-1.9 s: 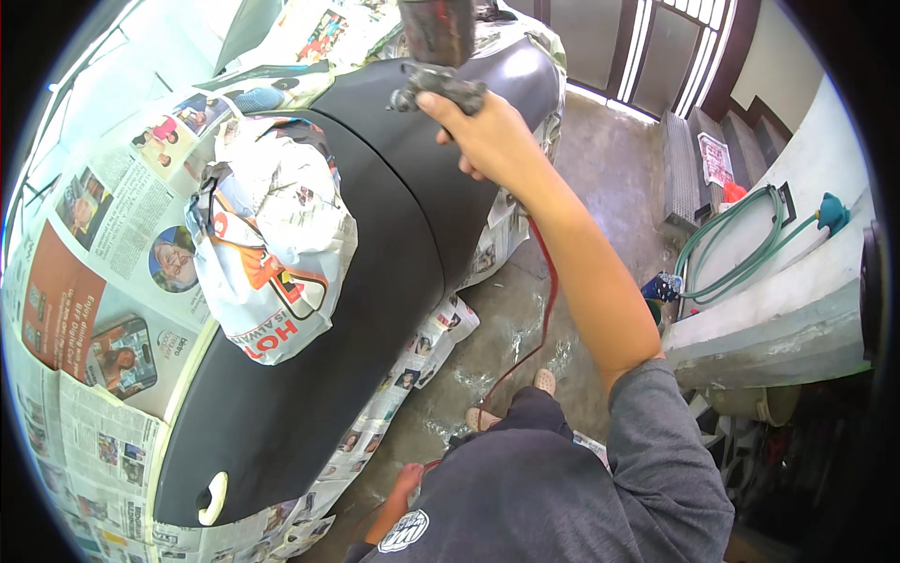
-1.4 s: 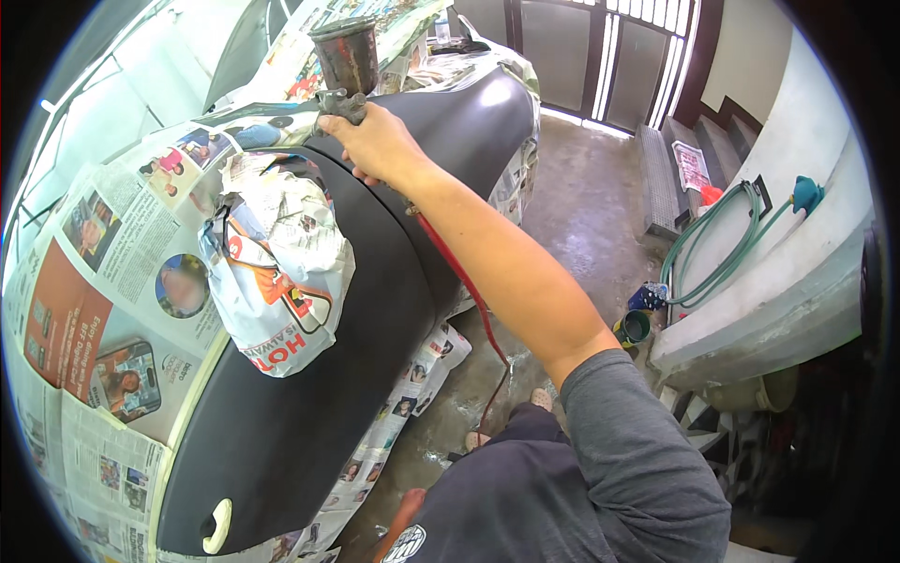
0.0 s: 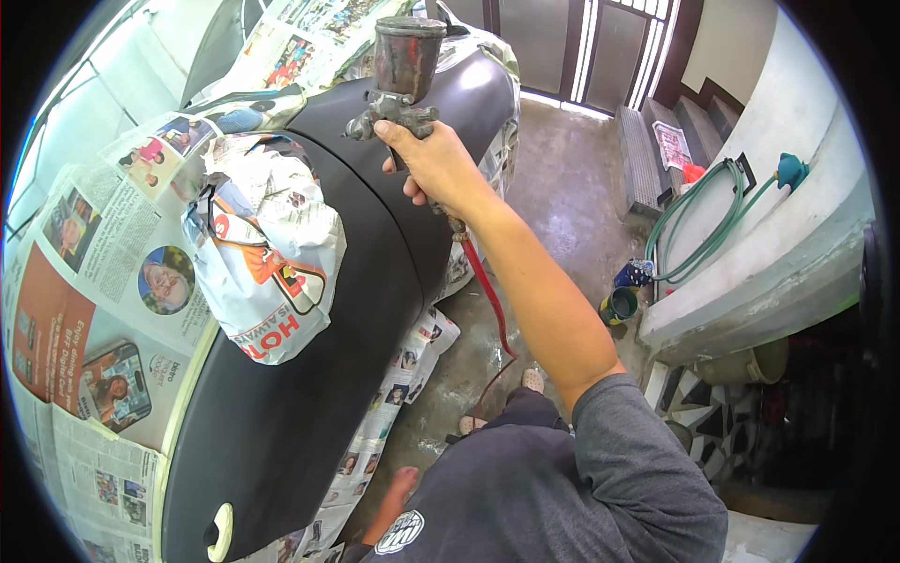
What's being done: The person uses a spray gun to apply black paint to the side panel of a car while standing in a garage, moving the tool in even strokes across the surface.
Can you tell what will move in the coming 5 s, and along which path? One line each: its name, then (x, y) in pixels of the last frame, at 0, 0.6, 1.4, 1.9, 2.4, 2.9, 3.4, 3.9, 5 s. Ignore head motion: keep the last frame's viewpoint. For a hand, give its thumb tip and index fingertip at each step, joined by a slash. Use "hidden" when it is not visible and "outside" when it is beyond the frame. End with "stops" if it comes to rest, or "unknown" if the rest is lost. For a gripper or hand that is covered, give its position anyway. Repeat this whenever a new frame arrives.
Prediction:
metal spray gun with paint cup: (399, 101) (446, 125) (356, 48) (448, 51) (469, 87) (484, 112) (504, 68) (405, 8) (448, 14)
red air hose: (509, 355) (531, 363) (504, 350) (541, 340) (541, 317) (525, 342) (556, 311) (524, 312) (532, 304)
left hand: (419, 466)/(419, 467) (417, 466)/(417, 467) (423, 468)/(423, 471) (418, 469)/(419, 471) (444, 450)/(443, 453) (505, 406)/(502, 411) (508, 388)/(507, 399) (508, 414)/(510, 422) (514, 418)/(515, 426)
right hand: (381, 126)/(390, 141) (431, 152)/(445, 158) (338, 70)/(359, 90) (424, 74)/(439, 81) (469, 112)/(476, 122) (496, 140)/(498, 146) (508, 85)/(501, 98) (399, 18)/(402, 39) (450, 32)/(446, 43)

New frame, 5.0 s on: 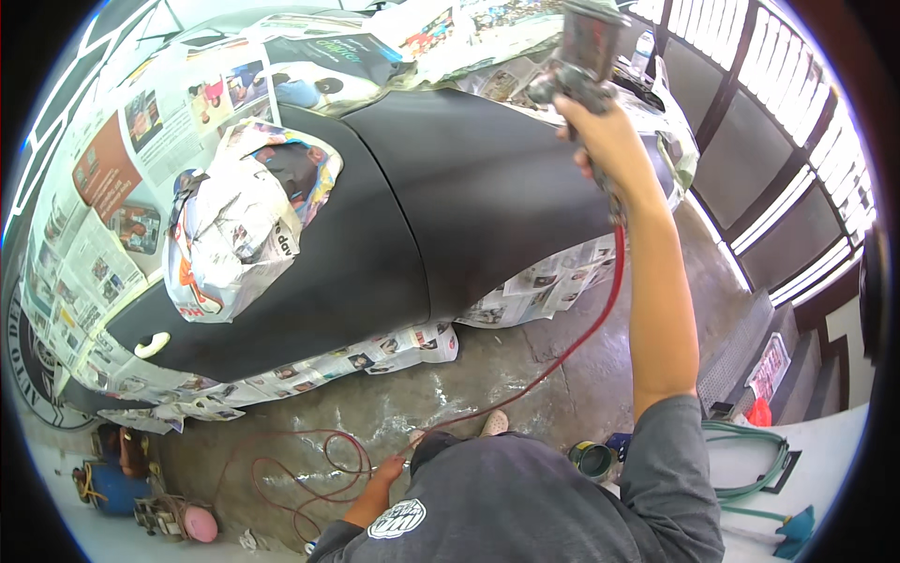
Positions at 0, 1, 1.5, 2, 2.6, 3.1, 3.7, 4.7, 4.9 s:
metal spray gun with paint cup: (579, 76) (396, 148) (437, 171) (452, 219) (545, 363) (554, 367) (575, 323) (496, 300) (475, 305)
red air hose: (513, 397) (477, 393) (473, 410) (439, 398) (387, 413) (390, 417) (341, 434) (340, 438) (338, 444)
left hand: (409, 459)/(407, 463) (418, 454)/(419, 458) (417, 453)/(417, 456) (440, 373)/(445, 364) (484, 429)/(487, 425) (476, 369)/(455, 347) (349, 81)/(301, 111) (492, 385)/(489, 366) (499, 396)/(494, 395)
right hand: (559, 102)/(562, 112) (405, 206)/(435, 179) (423, 239)/(448, 224) (431, 283)/(447, 268) (522, 400)/(526, 376) (537, 403)/(541, 381) (556, 364)/(560, 338) (492, 357)/(492, 333) (465, 356)/(465, 340)

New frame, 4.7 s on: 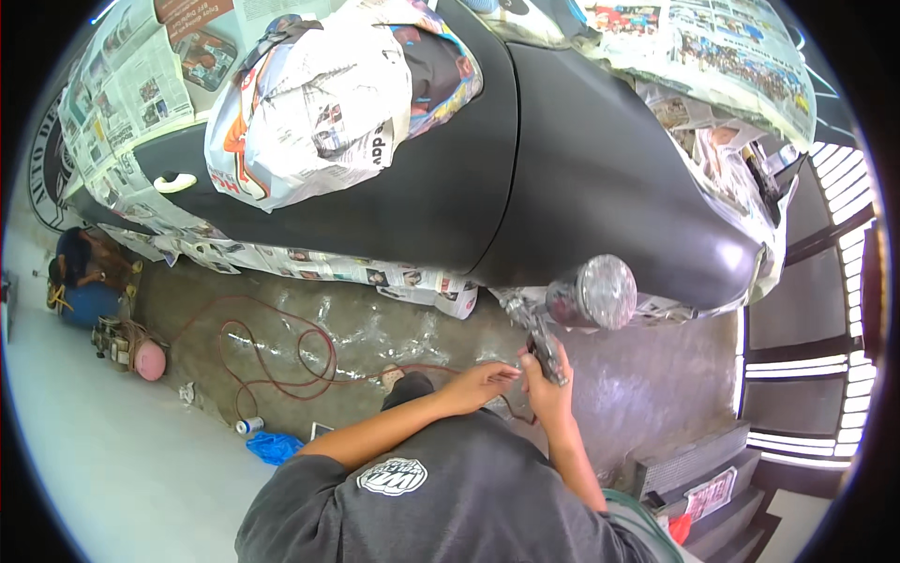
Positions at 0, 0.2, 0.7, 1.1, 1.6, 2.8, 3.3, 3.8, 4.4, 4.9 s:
metal spray gun with paint cup: (560, 310) (541, 306) (491, 309) (430, 299) (448, 328) (466, 261) (481, 198) (526, 201) (397, 272) (441, 310)
red air hose: (333, 369) (328, 373) (309, 382) (289, 365) (290, 341) (272, 343) (279, 344) (298, 345) (336, 333) (331, 320)
left hand: (507, 385)/(513, 363) (509, 399)/(504, 395) (473, 400)/(480, 395) (395, 391)/(407, 383) (321, 382)/(331, 377) (312, 382)/(319, 382) (320, 382)/(326, 383) (328, 383)/(338, 379) (289, 337)/(301, 337) (269, 317)/(279, 317)
right hand: (527, 363)/(537, 338) (506, 352)/(512, 333) (456, 356)/(467, 340) (388, 333)/(409, 319) (393, 339)/(418, 339) (398, 284)/(430, 286) (423, 220)/(435, 228) (467, 220)/(493, 225) (353, 300)/(377, 303) (387, 301)/(416, 313)

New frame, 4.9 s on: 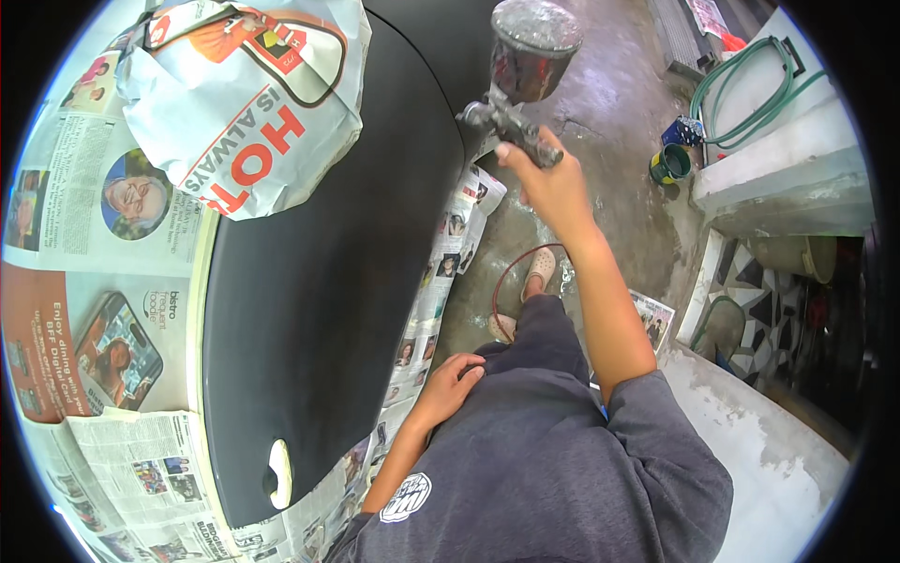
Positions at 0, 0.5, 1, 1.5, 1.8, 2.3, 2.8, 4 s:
metal spray gun with paint cup: (517, 96) (538, 114) (493, 161) (496, 179) (505, 154) (494, 190) (545, 131) (585, 59)
red air hose: (498, 289) (496, 285) (494, 285) (492, 286) (495, 281) (496, 282) (500, 256) (529, 223)
left hand: (479, 372)/(482, 361) (459, 372)/(462, 362) (462, 383)/(469, 387) (452, 382)/(457, 384) (446, 383)/(452, 385) (459, 384)/(462, 383) (524, 368)/(521, 363) unknown
right hand: (499, 151)/(514, 141) (510, 166)/(527, 160) (499, 217)/(511, 202) (501, 226)/(514, 218) (504, 197)/(516, 188) (498, 240)/(512, 224) (528, 179)/(540, 171) (571, 90)/(576, 91)

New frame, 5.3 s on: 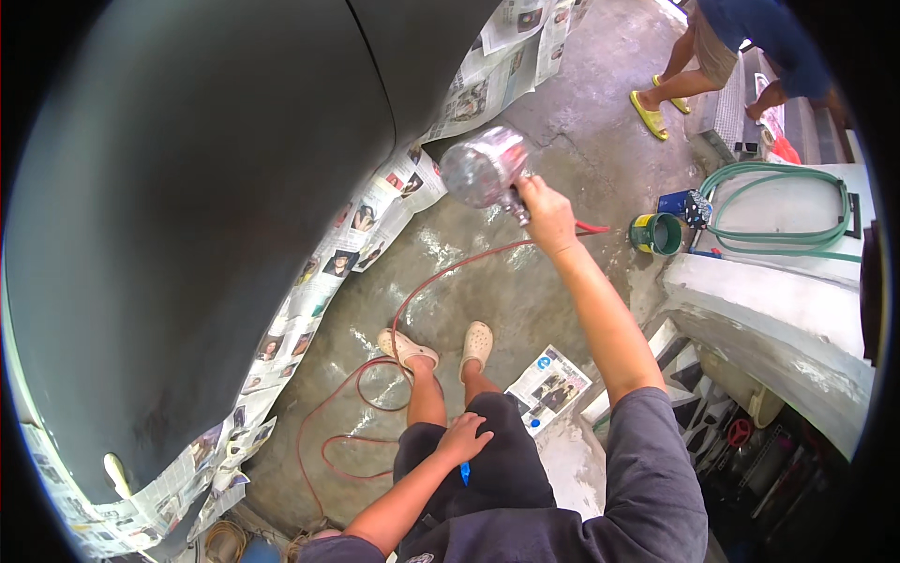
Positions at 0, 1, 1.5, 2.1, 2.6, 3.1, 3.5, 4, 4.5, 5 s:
metal spray gun with paint cup: (495, 180) (424, 252) (424, 253) (479, 224) (387, 288) (478, 214) (409, 264) (494, 192) (385, 257) (467, 203)
red air hose: (402, 307) (422, 328) (414, 337) (412, 346) (399, 370) (405, 368) (397, 384) (390, 395) (374, 424) (371, 447)
left hand: (491, 434)/(483, 418) (502, 431)/(497, 412) (499, 433)/(493, 412) (487, 428)/(480, 413) (435, 461)/(415, 439) (438, 454)/(418, 436) (413, 450)/(401, 436) (383, 462)/(375, 454) (376, 470)/(370, 463) (367, 477)/(362, 471)
right hand: (524, 199)/(519, 183) (412, 286)/(422, 273) (406, 290)/(417, 276) (449, 269)/(462, 259) (395, 340)/(409, 320) (443, 266)/(466, 257) (401, 327)/(423, 309) (449, 253)/(475, 243) (392, 333)/(417, 304) (429, 288)/(459, 272)

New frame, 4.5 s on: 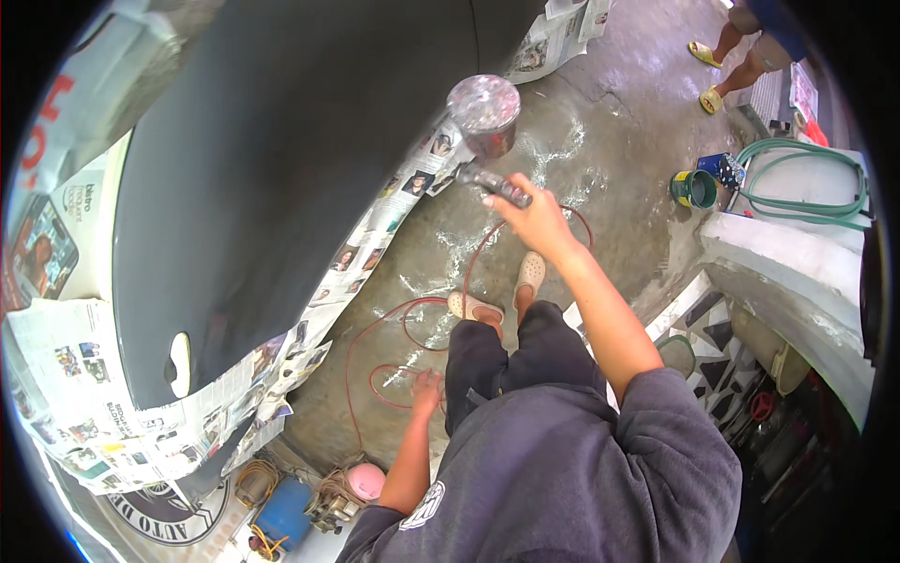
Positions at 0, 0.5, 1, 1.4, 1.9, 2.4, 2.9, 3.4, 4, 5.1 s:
metal spray gun with paint cup: (485, 146) (548, 109) (529, 94) (553, 97) (579, 62) (492, 133) (437, 177) (329, 300) (308, 336) (273, 336)
red air hose: (465, 281) (462, 301) (461, 306) (461, 313) (466, 322) (456, 345) (371, 372) (340, 392) (316, 410) (288, 432)
left hand: (437, 372)/(430, 368) (426, 381)/(420, 378) (424, 371)/(420, 368) (428, 372)/(424, 369) (429, 376)/(425, 373) (431, 377)/(427, 375) (451, 346)/(449, 343) (418, 362)/(431, 351) (396, 387)/(408, 377) (363, 400)/(372, 389)
right hand: (489, 200)/(505, 185) (522, 162)/(540, 158) (517, 156)/(536, 141) (528, 158)/(545, 145) (552, 118)/(571, 110) (490, 203)/(499, 179) (419, 257)/(439, 230) (343, 361)/(358, 333) (318, 388)/(331, 363) (287, 382)/(297, 355)

